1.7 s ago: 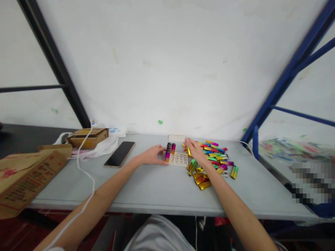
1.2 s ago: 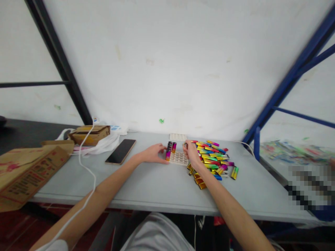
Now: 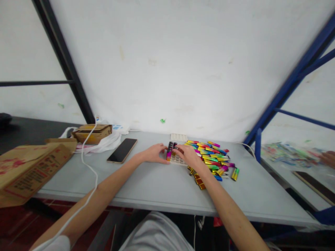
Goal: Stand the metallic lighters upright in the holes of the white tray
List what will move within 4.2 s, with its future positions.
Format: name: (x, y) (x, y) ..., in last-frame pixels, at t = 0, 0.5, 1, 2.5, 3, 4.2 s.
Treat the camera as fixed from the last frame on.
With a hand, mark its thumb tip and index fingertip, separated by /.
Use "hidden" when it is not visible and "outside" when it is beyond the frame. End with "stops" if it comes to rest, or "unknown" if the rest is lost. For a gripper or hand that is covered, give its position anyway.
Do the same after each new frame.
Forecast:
blue and gold lighter: hidden hidden hidden (192, 141) (192, 146) (175, 150)
right hand: (174, 149)/(173, 151) (179, 145)/(182, 149) (204, 151)/(200, 150) (191, 138)/(188, 142) (186, 143)/(191, 151) (173, 153)/(176, 154)

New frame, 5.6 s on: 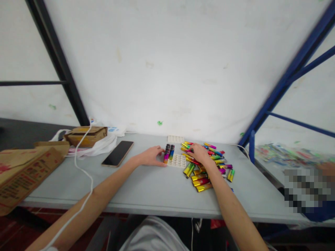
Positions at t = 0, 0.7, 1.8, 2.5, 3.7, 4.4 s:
magenta and gold lighter: (187, 151) (188, 146) (185, 148) (172, 154) stops
right hand: (187, 152)/(189, 152) (189, 139)/(187, 145) (186, 139)/(182, 150) (171, 154)/(173, 154) (192, 150)/(192, 148) (192, 139)/(192, 141)

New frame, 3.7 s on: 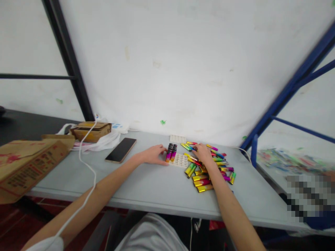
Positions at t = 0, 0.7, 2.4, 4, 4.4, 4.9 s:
teal and gold lighter: (193, 148) (193, 144) (183, 149) (172, 157) stops
red and gold lighter: hidden hidden (192, 143) (192, 143) (194, 141) (196, 137)
right hand: (193, 150)/(193, 149) (194, 139)/(195, 141) (182, 142)/(178, 147) (181, 148)/(183, 153) unknown

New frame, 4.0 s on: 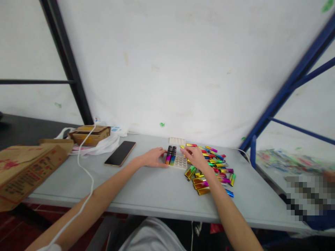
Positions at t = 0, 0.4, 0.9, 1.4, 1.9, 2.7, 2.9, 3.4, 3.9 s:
red and gold lighter: (192, 145) (194, 142) (196, 139) (194, 146) (194, 149) (189, 149) (188, 150) (185, 152) (177, 153)

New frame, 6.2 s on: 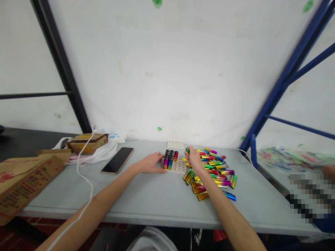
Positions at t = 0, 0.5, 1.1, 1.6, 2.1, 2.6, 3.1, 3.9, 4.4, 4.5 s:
green and gold lighter: (187, 151) (182, 152) (176, 160) (176, 159) (176, 159) (176, 159) (176, 159) (176, 159) hidden hidden
red and gold lighter: hidden hidden hidden hidden (201, 156) (191, 151) (189, 152) (184, 153) (176, 159) (176, 159)
right hand: (187, 145)/(189, 155) (180, 148)/(179, 152) (175, 157)/(177, 160) (205, 151)/(203, 148) (203, 156)/(202, 156) (191, 146)/(192, 151) (189, 143)/(189, 155) (184, 146)/(180, 151) (176, 157)/(178, 157) (176, 157)/(178, 157)

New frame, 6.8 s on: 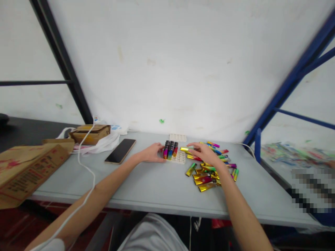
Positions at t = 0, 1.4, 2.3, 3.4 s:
green and gold lighter: (186, 150) (186, 149) (176, 154) (175, 153)
right hand: (190, 151)/(189, 152) (180, 147)/(184, 154) (175, 153)/(178, 155) (192, 172)/(189, 168)

